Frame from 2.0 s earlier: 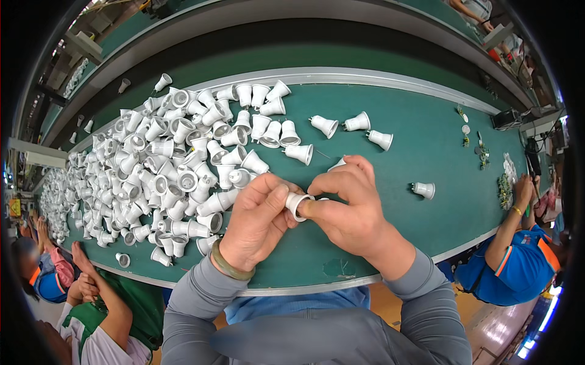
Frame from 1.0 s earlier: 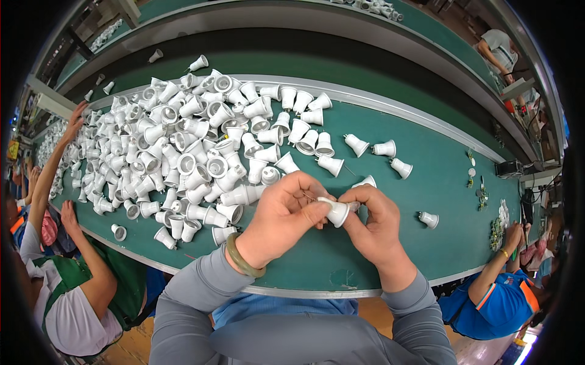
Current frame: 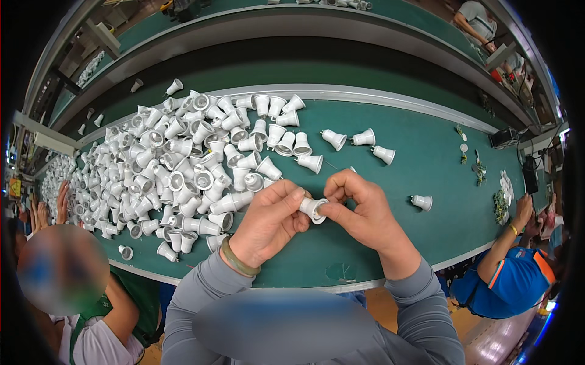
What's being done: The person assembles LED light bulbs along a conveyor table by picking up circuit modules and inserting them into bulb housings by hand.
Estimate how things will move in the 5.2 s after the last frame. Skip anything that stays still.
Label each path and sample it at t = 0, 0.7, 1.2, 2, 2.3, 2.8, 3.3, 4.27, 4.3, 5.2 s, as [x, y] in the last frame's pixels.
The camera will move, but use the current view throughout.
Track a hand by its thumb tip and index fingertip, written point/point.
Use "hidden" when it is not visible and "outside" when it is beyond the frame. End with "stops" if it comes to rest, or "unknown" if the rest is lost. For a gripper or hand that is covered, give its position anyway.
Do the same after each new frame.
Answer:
white bulb housing: [314, 209] [295, 199] [229, 73] [199, 82] stops
LED circuit module: [320, 212] [297, 200] hidden hidden hidden hidden hidden hidden hidden hidden
LED circuit module: hidden hidden hidden hidden [212, 151] [212, 151] [213, 147] [214, 137] [207, 140] [230, 172]
left hand: [295, 191]/[301, 195] [273, 179]/[281, 182] [225, 62]/[226, 66] [259, 227]/[264, 205] [312, 236]/[315, 216] [319, 232]/[326, 211] [316, 230]/[322, 218] [322, 235]/[326, 215] [322, 235]/[327, 215] [320, 236]/[328, 223]
right hand: [320, 207]/[328, 199] [330, 189]/[327, 183] [314, 211]/[314, 207] [288, 216]/[288, 209] [318, 198]/[317, 196] [231, 172]/[223, 157] [230, 157]/[223, 151] [226, 150]/[221, 138] [216, 147]/[213, 134] [234, 179]/[227, 171]

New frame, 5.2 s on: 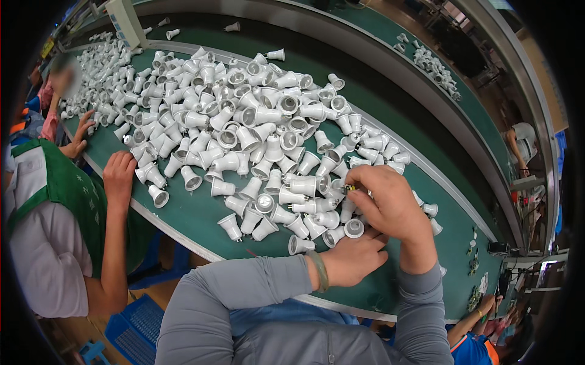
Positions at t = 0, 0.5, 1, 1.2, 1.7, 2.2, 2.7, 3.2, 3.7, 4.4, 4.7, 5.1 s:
LED circuit module: [351, 187] [272, 108] [316, 138] [334, 153] [380, 190] [397, 227] [387, 240] [391, 243] [382, 249] [380, 254] [383, 258] [383, 251]
left hand: [367, 267]/[378, 259] [367, 265]/[382, 252] [367, 267]/[379, 258] [368, 266]/[379, 257] [368, 268]/[376, 259] [379, 266]/[390, 239] [380, 247]/[385, 229] [382, 243]/[383, 241] [384, 259]/[384, 251] [373, 257]/[381, 253] [377, 257]/[387, 257] [371, 251]/[386, 249]
right hand: [352, 195]/[350, 185] [273, 115]/[273, 105] [244, 164]/[242, 151] [271, 179]/[268, 167] [382, 194]/[381, 185] [404, 231]/[404, 222] [387, 249]/[391, 238] [400, 242]/[404, 239] [386, 251]/[391, 246] [383, 246]/[383, 247] [389, 249]/[384, 252] [393, 240]/[388, 244]

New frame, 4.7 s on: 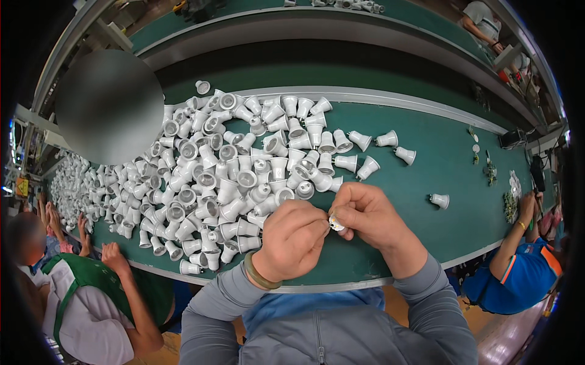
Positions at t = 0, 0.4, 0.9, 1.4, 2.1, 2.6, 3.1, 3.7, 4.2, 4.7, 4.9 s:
LED circuit module: [335, 223] [334, 214] [321, 250] [333, 229] [334, 237] [338, 233] [356, 226] [361, 228] [349, 233] stops
bunch of LED circuit modules: hidden hidden [489, 96] [489, 96] [473, 87] [455, 86] [279, 71] [118, 161] stops
LED circuit module: hidden hidden hidden hidden hidden hidden [447, 86] [447, 86] [396, 70] [351, 62] [279, 89]
LED circuit module: hidden hidden hidden hidden hidden hidden [411, 65] [411, 65] [411, 65] [371, 78] [350, 86]
left hand: [326, 225]/[327, 223] [322, 220]/[328, 213] [314, 249]/[314, 236] [327, 235]/[330, 230] [327, 241]/[332, 234] [333, 239]/[336, 232] [350, 229]/[349, 224] [358, 234]/[355, 229] [345, 235]/[345, 232] [345, 234]/[345, 230] [345, 230]/[345, 227]
right hand: [334, 211]/[334, 215] [335, 199]/[335, 205] [317, 242]/[319, 240] [375, 184]/[377, 162] [464, 88]/[480, 87] [455, 95]/[458, 83] [291, 92]/[269, 67] [144, 136]/[136, 115] [417, 61]/[428, 57] [356, 74]/[357, 68] [295, 81]/[292, 70]

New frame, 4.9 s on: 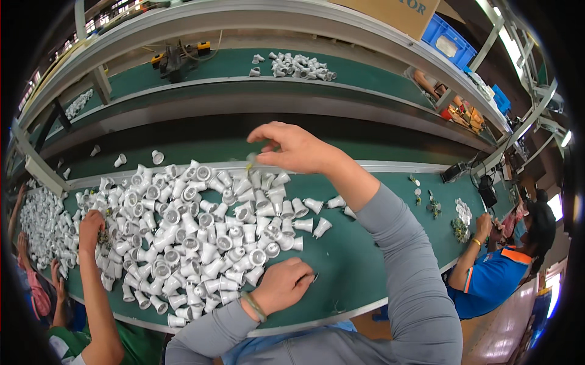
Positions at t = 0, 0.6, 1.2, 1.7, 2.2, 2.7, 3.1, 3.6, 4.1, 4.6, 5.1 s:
LED circuit module: [314, 278] [296, 246] [301, 258] [306, 257] [309, 256] [305, 259] [305, 264] [305, 264] [315, 252] [297, 262] [303, 262]
LED circuit module: [250, 164] [211, 205] stops
LED circuit module: [305, 156] [231, 197] stops
left hand: [310, 277]/[310, 275] [290, 252]/[292, 252] [292, 257]/[295, 249] [288, 259]/[291, 261] [292, 260]/[297, 267] [284, 256]/[289, 263] [292, 263]/[292, 268] [291, 263]/[292, 268] [267, 250]/[270, 254] [283, 265]/[288, 260] [293, 264]/[295, 266]
right hand: [263, 158]/[260, 147] [307, 246]/[300, 236] [303, 261]/[298, 253] [307, 258]/[304, 251] [306, 260]/[308, 251] [303, 264]/[303, 254] [301, 270]/[296, 258] [300, 270]/[302, 259] [311, 258]/[314, 250] [305, 265]/[304, 260] [306, 266]/[308, 261]

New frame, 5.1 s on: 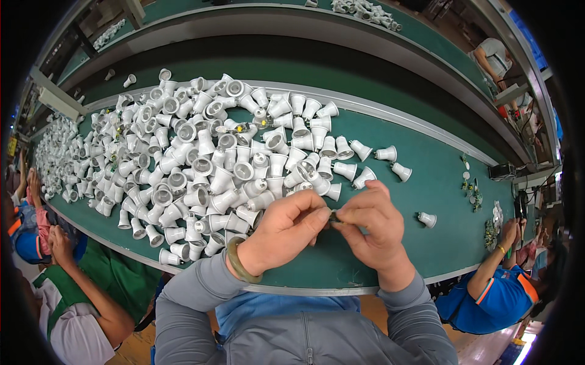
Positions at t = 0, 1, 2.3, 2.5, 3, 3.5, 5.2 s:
LED circuit module: [334, 217] [367, 191] [330, 214] [326, 215] [328, 216] [327, 215] hidden
left hand: [322, 217]/[322, 220] [280, 168]/[277, 165] [302, 224]/[329, 185] [298, 227]/[324, 185] [302, 225]/[327, 186] [300, 225]/[326, 186] [318, 222]/[339, 196]
right hand: [336, 223]/[341, 218] [360, 197]/[367, 182] [344, 223]/[339, 221] [337, 223]/[334, 221] [340, 227]/[336, 223] [339, 226]/[336, 221] [340, 218]/[341, 218]

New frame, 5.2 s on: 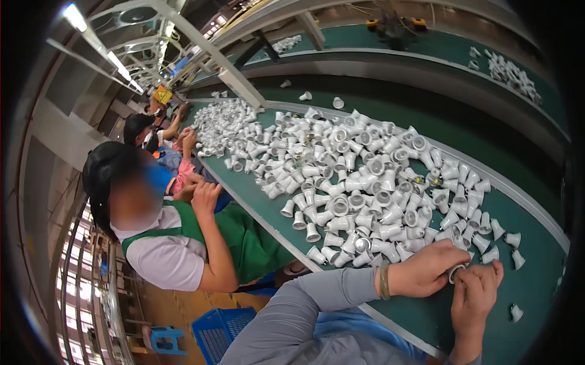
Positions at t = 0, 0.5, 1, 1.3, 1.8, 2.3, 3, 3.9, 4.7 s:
LED circuit module: hidden hidden hidden hidden [452, 267] [445, 256] hidden hidden hidden
LED circuit module: [416, 181] [416, 181] [416, 181] [416, 181] [416, 181] [416, 181] [416, 181] hidden [474, 249]
white bulb housing: [456, 272] [456, 267] [453, 262] [451, 248] [450, 265] [445, 257] [450, 120] [431, 119] [431, 119]
left hand: [443, 276]/[467, 259] [443, 271]/[460, 258] [440, 264]/[457, 258] [443, 273]/[456, 269] [440, 259]/[455, 260] [447, 266]/[460, 252] [450, 125]/[456, 111] [422, 181]/[426, 175] [472, 260]/[478, 249]
right hand: [460, 278]/[461, 278] [453, 278]/[458, 273] [452, 279]/[448, 269] [450, 285]/[445, 276] [453, 274]/[458, 268] [455, 267]/[466, 259] [433, 278]/[439, 272] [439, 272]/[444, 270] [478, 259]/[486, 235]

